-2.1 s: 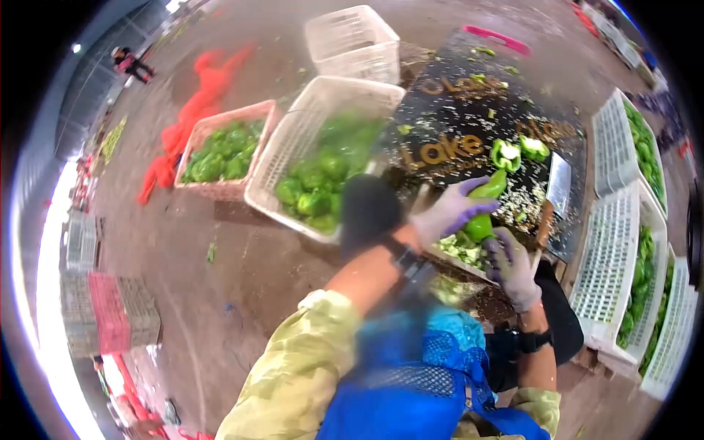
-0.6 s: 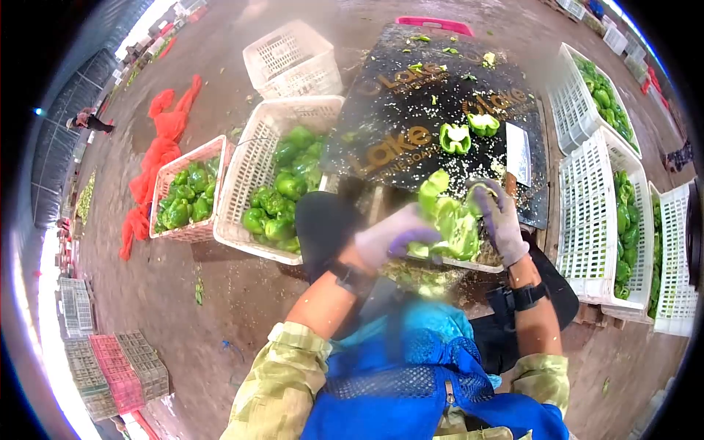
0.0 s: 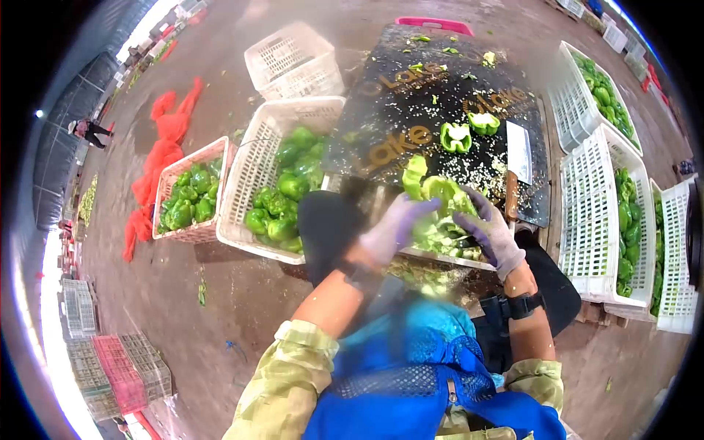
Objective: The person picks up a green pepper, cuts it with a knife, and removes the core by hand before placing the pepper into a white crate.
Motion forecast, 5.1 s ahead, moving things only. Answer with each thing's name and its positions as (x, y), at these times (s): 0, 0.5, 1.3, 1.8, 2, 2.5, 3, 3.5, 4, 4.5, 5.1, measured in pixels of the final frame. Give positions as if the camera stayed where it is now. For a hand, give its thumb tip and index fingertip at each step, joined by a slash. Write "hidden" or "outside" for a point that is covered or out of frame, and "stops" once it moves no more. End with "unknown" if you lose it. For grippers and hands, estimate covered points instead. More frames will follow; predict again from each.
long split green pepper: (440, 195) (454, 189) (501, 165) (446, 204) (518, 185) (633, 209) stops
cut green pepper end: (455, 137) (455, 137) (455, 137) (455, 137) (455, 137) (455, 137) (445, 149) (445, 206) (448, 191) (436, 212) (437, 214)
left hand: (438, 212)/(443, 191) (445, 187)/(432, 168) (398, 167)/(422, 176) (424, 159)/(452, 172) (435, 154)/(454, 169) (396, 138)/(412, 145) (454, 129)/(444, 115) (465, 184)/(476, 194) (449, 182)/(459, 184) (440, 198)/(457, 189) (428, 185)/(448, 185)
right hand: (456, 212)/(458, 188) (456, 214)/(460, 200) (518, 205)/(529, 165) (475, 219)/(481, 186) (530, 204)/(523, 202) (462, 158)/(460, 141) (447, 136)/(442, 146) (458, 231)/(451, 194) (469, 210)/(472, 186) (451, 245)/(452, 201) (473, 197)/(485, 191)

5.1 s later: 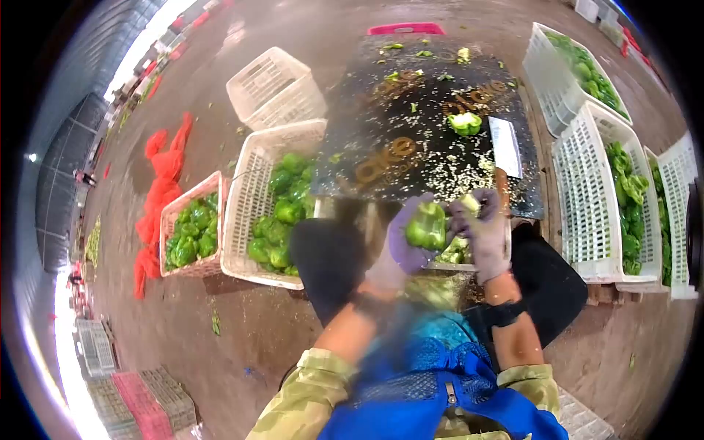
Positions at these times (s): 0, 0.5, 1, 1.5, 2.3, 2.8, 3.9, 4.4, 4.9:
cut green pepper end: (426, 225) (436, 206) (503, 202) hidden hidden hidden hidden hidden hidden
cut green pepper end: (464, 124) (464, 124) (464, 124) (464, 124) (435, 178) (434, 207) (392, 228) (421, 228) (438, 208)
left hand: (410, 200)/(432, 196) (420, 202)/(428, 182) (435, 181)/(449, 175) (369, 138)/(390, 139) (421, 147)/(419, 139) (414, 175)/(443, 177) (323, 257)/(369, 234) (391, 296)/(396, 237) (398, 198)/(423, 195)
right hand: (457, 205)/(469, 197) (430, 217)/(446, 185) (522, 189)/(505, 176) (624, 184)/(630, 182) (428, 166)/(437, 157) (444, 221)/(436, 192) (381, 311)/(368, 269) (413, 285)/(398, 246) (444, 236)/(447, 218)

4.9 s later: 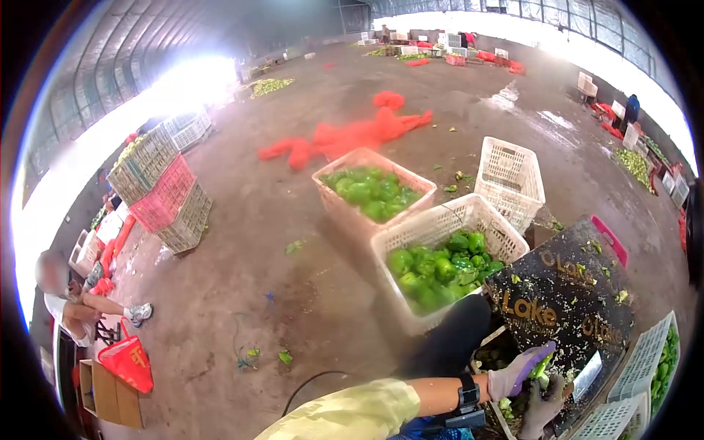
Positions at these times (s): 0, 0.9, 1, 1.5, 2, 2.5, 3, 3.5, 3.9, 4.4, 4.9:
cleaver with wooden handle: (583, 381) (583, 381) (583, 381) (583, 381) (583, 381) (583, 381) (582, 377) (584, 380) (576, 382) (577, 363) (573, 363)
large green bell pepper: hidden hidden hidden hidden hidden hidden hidden hidden (455, 261) (574, 330) (563, 347)
left hand: (552, 344)/(554, 354) (542, 353)/(547, 348) (545, 357)/(553, 351) (547, 357)/(551, 351) (568, 351)/(568, 362) (491, 223)/(504, 226) (424, 275)/(420, 263) (427, 283)/(418, 275) (467, 261)/(469, 256) (573, 330)/(578, 322) (559, 357)/(566, 336)
right hand: (538, 384)/(550, 377) (532, 367)/(541, 361) (541, 371)/(546, 364) (535, 369)/(539, 364) (554, 382)/(555, 368) (609, 414)/(612, 405) (562, 390)/(580, 382) (562, 396)/(580, 387) (568, 389)/(575, 389) (559, 388)/(575, 378) (561, 364)/(575, 349)

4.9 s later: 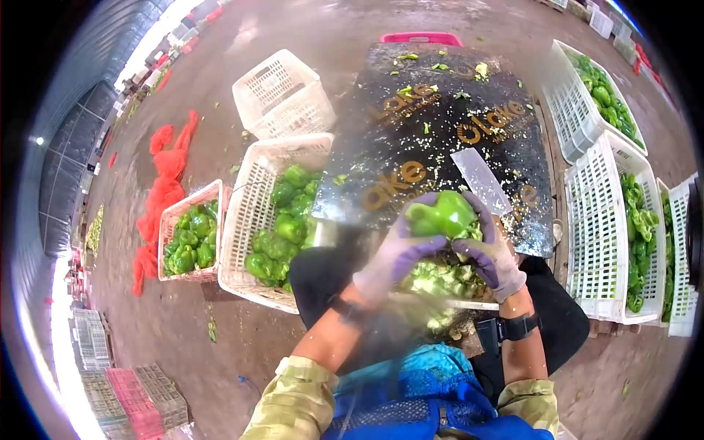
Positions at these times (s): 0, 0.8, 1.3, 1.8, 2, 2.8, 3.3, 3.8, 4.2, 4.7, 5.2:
large green bell pepper: (442, 217) (411, 229) (396, 233) (396, 232) (407, 235) (468, 262) (450, 273) (408, 252) (376, 234) (404, 233) (407, 238)
small green pepper fragment: hidden (471, 257) (474, 232) (475, 212) (492, 229) hidden hidden hidden hidden hidden hidden
torn green pepper piece: hidden hidden hidden hidden hidden hidden hidden (470, 259) (520, 233) hidden hidden
left hand: (446, 239)/(435, 198) (400, 229)/(418, 216) (391, 241)/(396, 219) (387, 240)/(394, 223) (400, 242)/(407, 224) (460, 277)/(467, 238) (446, 282)/(447, 248) (406, 257)/(418, 229) (382, 238)/(393, 221) (420, 240)/(422, 225) (410, 244)/(430, 222)
right hand: (458, 241)/(466, 196) (475, 274)/(474, 221) (460, 232)/(446, 222) (477, 221)/(488, 193) (513, 238)/(503, 204) (573, 270)/(587, 212) (491, 269)/(478, 254) (480, 258)/(477, 237) (535, 245)/(542, 217) (460, 258)/(437, 250) (527, 251)/(543, 221)

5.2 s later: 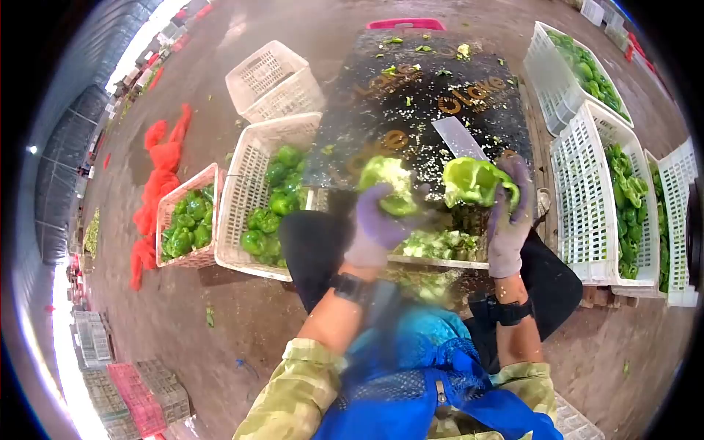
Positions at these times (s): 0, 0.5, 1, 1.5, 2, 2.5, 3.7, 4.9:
large green bell pepper: (387, 185) (430, 199) (439, 221) (429, 208) (429, 220) (448, 207) (429, 201) (411, 209)
torn green pepper piece: (479, 183) (635, 199) hidden hidden hidden hidden hidden hidden
left hand: (389, 189)/(408, 171) (431, 208)/(447, 189) (448, 239)/(446, 186) (440, 209)/(436, 195) (437, 201)/(437, 194) (439, 238)/(441, 187) (424, 207)/(419, 190) (403, 198)/(410, 186)
right hand: (501, 188)/(513, 160) (571, 183)/(568, 154) (444, 239)/(443, 196) (436, 230)/(448, 198) (434, 241)/(443, 213) (453, 208)/(461, 189) (430, 204)/(445, 191) (452, 214)/(458, 189)

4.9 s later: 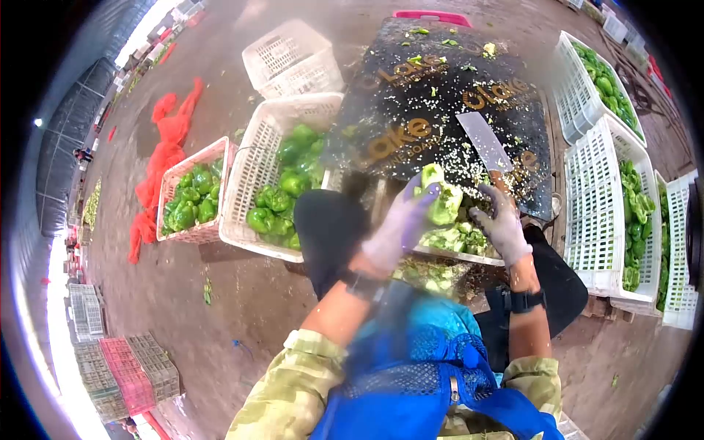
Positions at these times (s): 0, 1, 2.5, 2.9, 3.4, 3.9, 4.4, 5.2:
large green bell pepper: (439, 197) (520, 171) hidden hidden hidden hidden hidden hidden
round green bell pepper: hidden hidden hidden hidden hidden hidden (281, 191) (463, 196)
left hand: (433, 185)/(438, 174) (404, 169)/(406, 162) (494, 199)/(499, 163) (398, 126)/(422, 122) (245, 200)/(242, 192) (281, 196)/(280, 185) (281, 198)/(273, 188) (459, 206)/(458, 179)
right hand: (475, 207)/(483, 183) (524, 182)/(544, 164) (513, 199)/(519, 179) (589, 191)/(583, 170) (477, 185)/(483, 159) (478, 179)/(481, 161) (473, 183)/(475, 161) (463, 223)/(461, 171)

